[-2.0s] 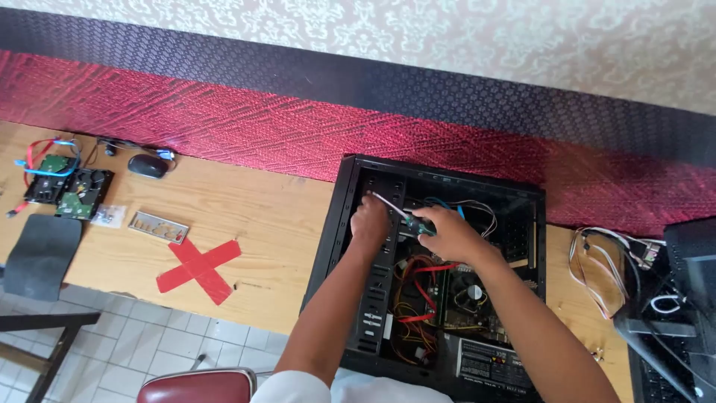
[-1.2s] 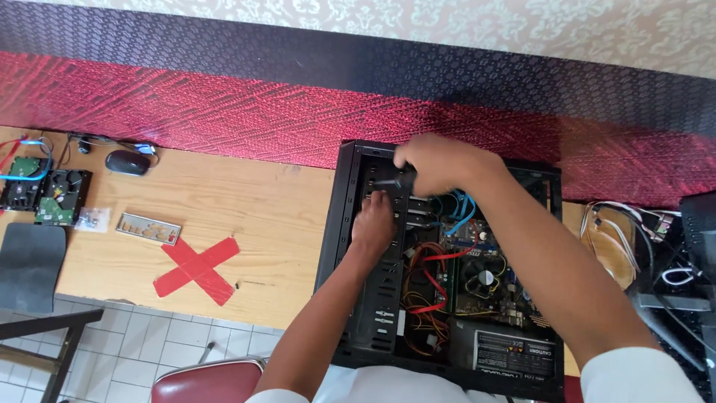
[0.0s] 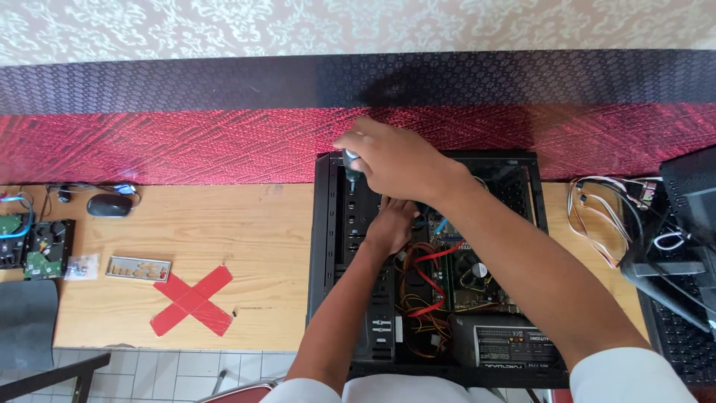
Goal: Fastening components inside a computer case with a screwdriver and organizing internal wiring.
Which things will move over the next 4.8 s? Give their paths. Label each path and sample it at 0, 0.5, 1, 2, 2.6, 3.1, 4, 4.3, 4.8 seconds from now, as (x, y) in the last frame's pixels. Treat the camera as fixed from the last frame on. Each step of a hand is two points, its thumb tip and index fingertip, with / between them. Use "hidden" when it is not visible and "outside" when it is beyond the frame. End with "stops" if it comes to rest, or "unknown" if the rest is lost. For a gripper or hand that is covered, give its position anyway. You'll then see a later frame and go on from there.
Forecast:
right hand: (353, 166)/(340, 149) (351, 164)/(338, 152) (337, 162)/(357, 141) (344, 168)/(346, 148) (345, 160)/(350, 146) (357, 163)/(348, 149) (357, 163)/(343, 145) (352, 159)/(351, 143) (358, 158)/(353, 147)

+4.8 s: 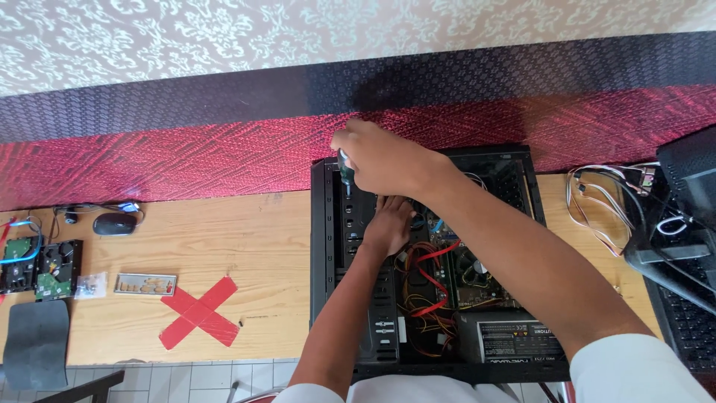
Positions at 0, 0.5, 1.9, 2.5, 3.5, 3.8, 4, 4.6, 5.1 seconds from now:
green-handled screwdriver: (346, 170) (349, 172) (349, 160) (348, 172) (459, 313) (440, 294) (425, 260) (391, 256) (347, 207)
left hand: (413, 213)/(409, 214) (414, 211)/(410, 213) (412, 211)/(411, 211) (405, 221)/(403, 219) (386, 305)/(392, 293) (362, 273)/(367, 265) (346, 241)/(354, 232) (348, 236)/(350, 232) (345, 228)/(346, 222)
right hand: (347, 164)/(342, 153) (346, 170)/(340, 146) (342, 167)/(343, 148) (348, 181)/(337, 158) (509, 318)/(510, 317) (486, 300)/(491, 298) (468, 271)/(478, 268) (404, 261)/(430, 258) (349, 196)/(335, 183)

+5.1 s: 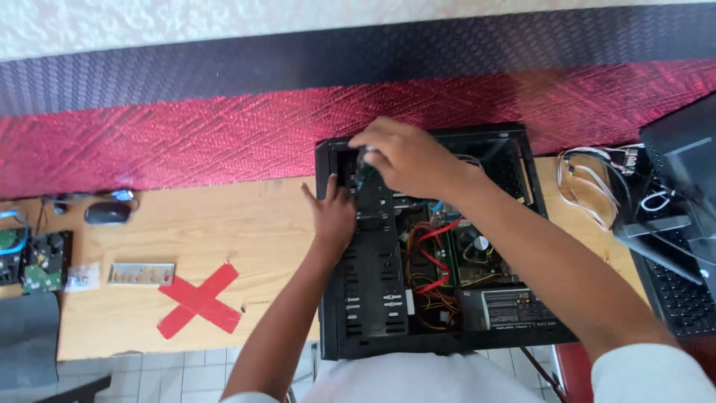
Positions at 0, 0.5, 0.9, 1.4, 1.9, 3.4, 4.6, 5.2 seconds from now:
left hand: (350, 206)/(351, 201) (354, 221)/(353, 212) stops
right hand: (366, 156)/(353, 145) (360, 157)/(358, 140) (357, 166)/(340, 147) (346, 177)/(341, 155) (362, 167)/(343, 142) (374, 157)/(359, 142) (349, 172)/(356, 152) (359, 173)/(360, 150)

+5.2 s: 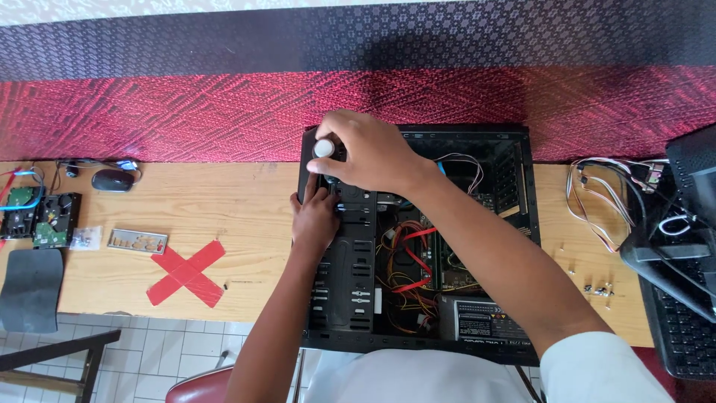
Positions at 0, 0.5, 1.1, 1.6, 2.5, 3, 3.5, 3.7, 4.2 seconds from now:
left hand: (331, 214)/(338, 201) (332, 215)/(338, 202) (333, 217)/(337, 201) (334, 214)/(340, 202) (332, 214)/(340, 200) (356, 231)/(358, 208) (396, 225)/(397, 198) (401, 223)/(399, 197) (345, 226)/(353, 203)
right hand: (314, 164)/(321, 140) (324, 159)/(309, 144) (328, 170)/(299, 148) (319, 168)/(314, 141) (333, 151)/(317, 129) (329, 160)/(332, 135) (324, 165)/(328, 139) (318, 165)/(320, 137) (338, 161)/(321, 140)

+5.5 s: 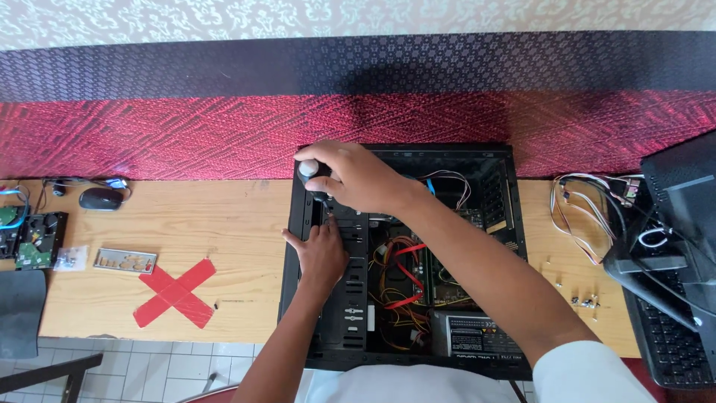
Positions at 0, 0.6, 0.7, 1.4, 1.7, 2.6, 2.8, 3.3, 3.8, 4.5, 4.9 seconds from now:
green-handled screwdriver: (313, 179) (325, 175) (323, 175) (484, 267) (457, 311) (537, 264) (533, 265) hidden hidden hidden hidden
blue SATA cable: (438, 195) (438, 195) (438, 195) (438, 195) (438, 195) (438, 195) (438, 195) (438, 195) (438, 195) (448, 211) (450, 210)
left hand: (334, 250)/(332, 217) (335, 250)/(330, 218) (333, 251)/(330, 218) (341, 254)/(350, 247) (436, 352)/(445, 332) (340, 271)/(288, 231) (342, 280)/(290, 233) (342, 275)/(290, 231) (341, 276)/(289, 231) (341, 278)/(290, 232) (347, 267)/(335, 222)
right hand: (305, 182)/(302, 159) (308, 191)/(321, 158) (307, 194)/(316, 164) (452, 306)/(471, 304) (428, 355)/(450, 352) (540, 286)/(551, 286) (525, 278)/(545, 278) (531, 289)/(529, 280) (499, 185)/(517, 175) (449, 197)/(446, 181) (451, 187)/(455, 169)

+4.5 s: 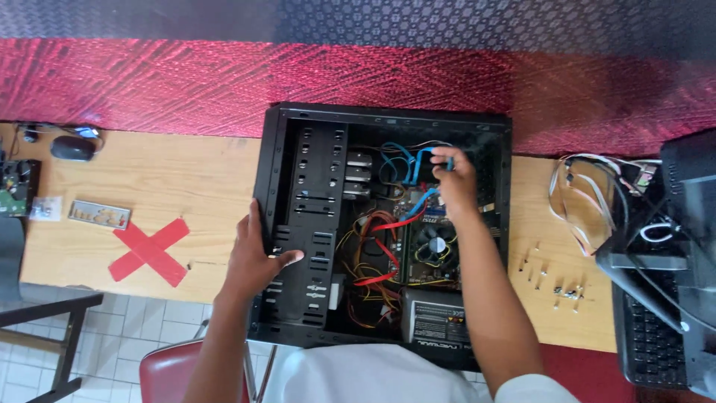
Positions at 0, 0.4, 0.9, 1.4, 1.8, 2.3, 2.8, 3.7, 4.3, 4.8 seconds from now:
blue SATA cable: (428, 188) (430, 187) (411, 185) (414, 190) (395, 203) (432, 182) (446, 162) (436, 152) (430, 149) (430, 149)
left hand: (304, 254)/(252, 201) (309, 244)/(294, 195) (371, 236)/(356, 197) (373, 229)/(375, 205) (342, 239)/(345, 228) (362, 220)/(366, 213) (361, 186)/(328, 145) stops
right hand: (436, 171)/(435, 152) (439, 159)/(446, 139) (442, 162)/(447, 148) (428, 167)/(436, 152) (405, 181)/(411, 163) (371, 220)/(366, 209) (386, 191)/(385, 185) (373, 209)/(378, 198) (392, 195)/(388, 184) (412, 195)/(412, 186)

